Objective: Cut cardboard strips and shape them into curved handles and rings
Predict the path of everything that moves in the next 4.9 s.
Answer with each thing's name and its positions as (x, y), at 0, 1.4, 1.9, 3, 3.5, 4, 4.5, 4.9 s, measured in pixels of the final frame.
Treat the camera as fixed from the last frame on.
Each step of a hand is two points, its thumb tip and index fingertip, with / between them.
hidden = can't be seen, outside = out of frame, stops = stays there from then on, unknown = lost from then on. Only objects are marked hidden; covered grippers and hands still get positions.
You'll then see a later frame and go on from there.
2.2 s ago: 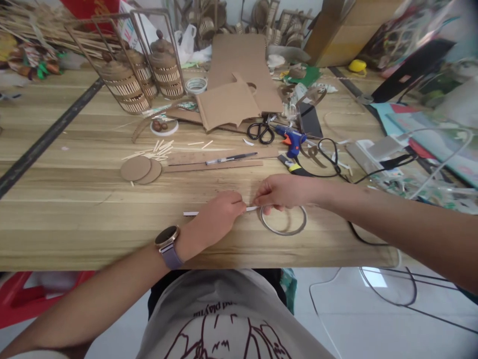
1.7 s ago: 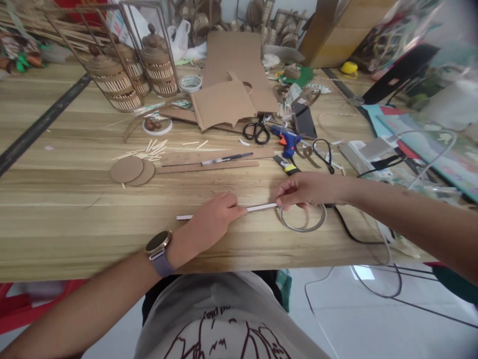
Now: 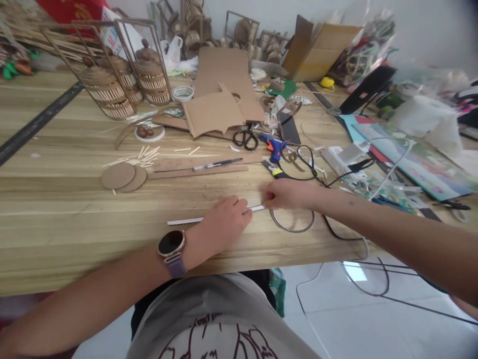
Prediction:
cardboard strip with white tape: (224, 215) (212, 215) (213, 216) (217, 213) (203, 219) (200, 219) (205, 218) (203, 211)
thin roll of double-sided tape: (292, 213) (281, 211) (278, 209) (256, 203) (253, 206) (248, 208) (252, 209) (256, 209)
round cardboard disc: (119, 176) (157, 171) (217, 206) (221, 207) (213, 210) (213, 210) (217, 209) (210, 204)
left hand: (242, 219)/(244, 218) (158, 174)/(154, 176) (212, 207)/(214, 205) (213, 210)/(218, 206) (202, 222)/(203, 211) (179, 216)/(180, 211) (201, 201)/(206, 193) (176, 192)/(172, 187)
right hand: (267, 206)/(271, 207) (258, 205)/(262, 208) (256, 204)/(260, 205) (226, 207)/(231, 208) (223, 212)/(233, 214) (227, 213)/(232, 213) (205, 202)/(217, 201) (230, 200)/(233, 205)

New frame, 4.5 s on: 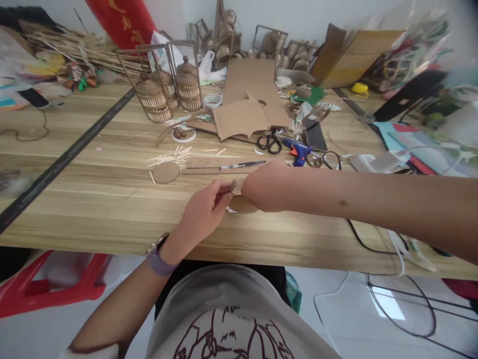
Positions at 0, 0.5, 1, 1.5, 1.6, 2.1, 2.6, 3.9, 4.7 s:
cardboard strip with white tape: (232, 210) (230, 205) (223, 200) (225, 209) (225, 209) (225, 211) (225, 213) (225, 211) (234, 200)
thin roll of double-sided tape: (277, 206) (281, 207) (286, 218) (294, 237) (293, 239) (294, 240) (294, 242) hidden hidden
round cardboard disc: (243, 203) (238, 198) (253, 181) (266, 203) (267, 205) (269, 205) (270, 207) (237, 206) (235, 207)
left hand: (230, 194)/(234, 189) (208, 185)/(203, 181) (220, 194)/(210, 184) (217, 194)/(224, 197) (216, 194)/(223, 198) (212, 197)/(220, 199) (214, 200)/(222, 199) (214, 204)/(231, 185) (221, 205)/(224, 205)
right hand: (232, 197)/(242, 197) (256, 196)/(258, 202) (260, 196)/(273, 209) (273, 217)/(281, 230) (273, 218)/(281, 232) (274, 219)/(285, 232) (275, 222)/(282, 234) (251, 208)/(256, 212) (250, 208)/(252, 210)

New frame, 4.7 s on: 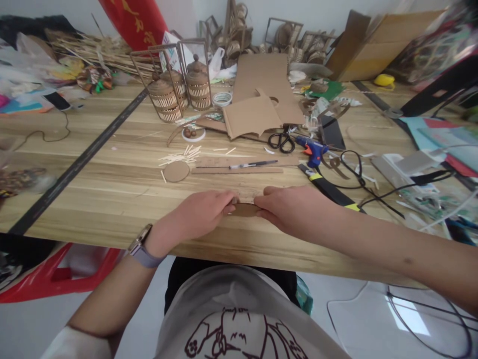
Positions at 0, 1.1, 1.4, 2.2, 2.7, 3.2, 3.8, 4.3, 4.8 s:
cardboard strip with white tape: (245, 201) (240, 214) (242, 217) (248, 218) (232, 212) (198, 199) (207, 187) (202, 179) (207, 178)
thin roll of double-sided tape: hidden (308, 222) (307, 222) (287, 214) (293, 211) (275, 204) (277, 189) (272, 174) (274, 174)
round cardboard disc: (246, 208) (230, 203) (232, 208) (247, 209) (222, 190) (207, 187) (205, 190) stops
left hand: (231, 206)/(234, 206) (219, 203)/(210, 210) (219, 207)/(216, 212) (229, 207)/(235, 212) (211, 189)/(209, 191) (255, 193)/(259, 201) (251, 184)/(251, 189) (248, 176)/(250, 179) (252, 178)/(258, 175)
right hand: (261, 210)/(264, 212) (279, 207)/(288, 214) (278, 207)/(288, 213) (257, 198)/(271, 212) (268, 203)/(273, 208) (260, 199)/(259, 203) (267, 182)/(254, 183) (266, 174)/(259, 167) (268, 174)/(266, 176)

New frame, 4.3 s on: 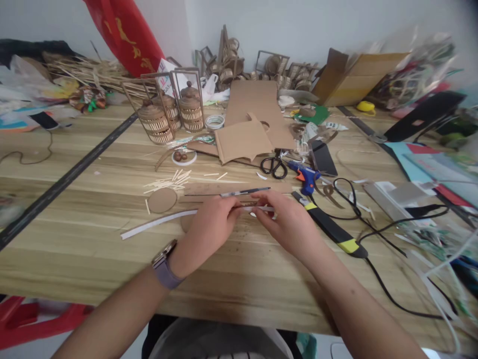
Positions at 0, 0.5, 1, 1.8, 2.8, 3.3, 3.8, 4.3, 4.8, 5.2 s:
cardboard strip with white tape: (188, 212) (193, 211) (182, 228) (175, 239) (185, 223) (189, 215) (186, 215) (179, 213) (186, 216) (190, 220)
thin roll of double-sided tape: (263, 210) (265, 210) (260, 215) (256, 203) (246, 220) stops
black scissors: (275, 165) (275, 165) (275, 165) (275, 165) (272, 165) (276, 166) (290, 175) (267, 221) (263, 232) (262, 235)
left hand: (239, 208)/(241, 211) (243, 210)/(250, 207) (241, 215)/(240, 218) (222, 194)/(222, 204) (235, 205)/(235, 212) (242, 208)/(243, 207) (236, 204)/(239, 204) (222, 192)/(223, 195) (233, 203)/(233, 206) (237, 210)/(238, 209)
right hand: (257, 208)/(250, 200) (259, 208)/(257, 210) (253, 212)/(252, 220) (258, 214)/(261, 229) (269, 167)/(274, 165) (273, 169)/(279, 166) (282, 174)/(286, 167) (276, 208)/(250, 217) (260, 223)/(247, 235) (254, 226)/(247, 240)

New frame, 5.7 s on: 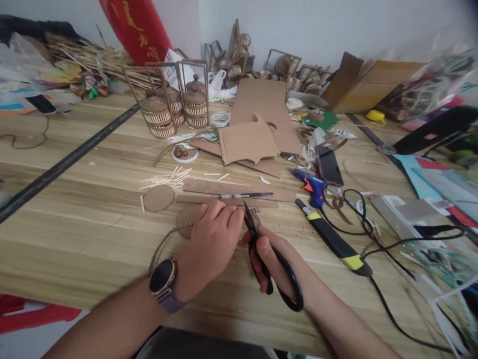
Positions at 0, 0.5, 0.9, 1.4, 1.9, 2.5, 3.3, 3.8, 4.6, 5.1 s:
cardboard strip with white tape: (187, 226) (186, 228) (185, 224) (244, 219) (256, 225) (251, 216) (318, 237) (314, 270) (264, 232) (329, 287)
black scissors: (264, 249) (261, 252) (285, 223) (296, 208) stops
left hand: (239, 219)/(241, 217) (239, 221)/(241, 220) (237, 209)/(237, 211) (246, 219)/(249, 216) (252, 228)/(258, 232) (233, 216)/(231, 230) (245, 213)/(245, 222) (243, 225)/(242, 235) (248, 227)/(246, 231) (249, 232)/(248, 239)
right hand: (256, 237)/(247, 251) (251, 238)/(245, 252) (264, 213)/(271, 214) (274, 211)/(272, 206) (265, 221)/(273, 218) (332, 192)/(338, 191) (260, 221)/(255, 216) (251, 229)/(246, 222) (255, 229)/(250, 227) (257, 229)/(253, 231)

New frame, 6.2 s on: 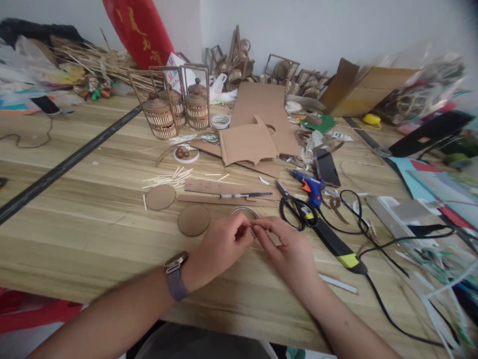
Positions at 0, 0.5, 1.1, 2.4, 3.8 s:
cardboard strip with white tape: (321, 276) (325, 271) (326, 276) (330, 288) (268, 240)
left hand: (245, 230)/(246, 235) (245, 233)/(246, 241) (247, 233)/(249, 238) (252, 236)/(250, 243) (263, 227)/(257, 227)
right hand: (258, 227)/(251, 230) (257, 227)/(252, 231) (259, 227)/(254, 231) (260, 230)/(256, 237) (270, 224)/(269, 231)

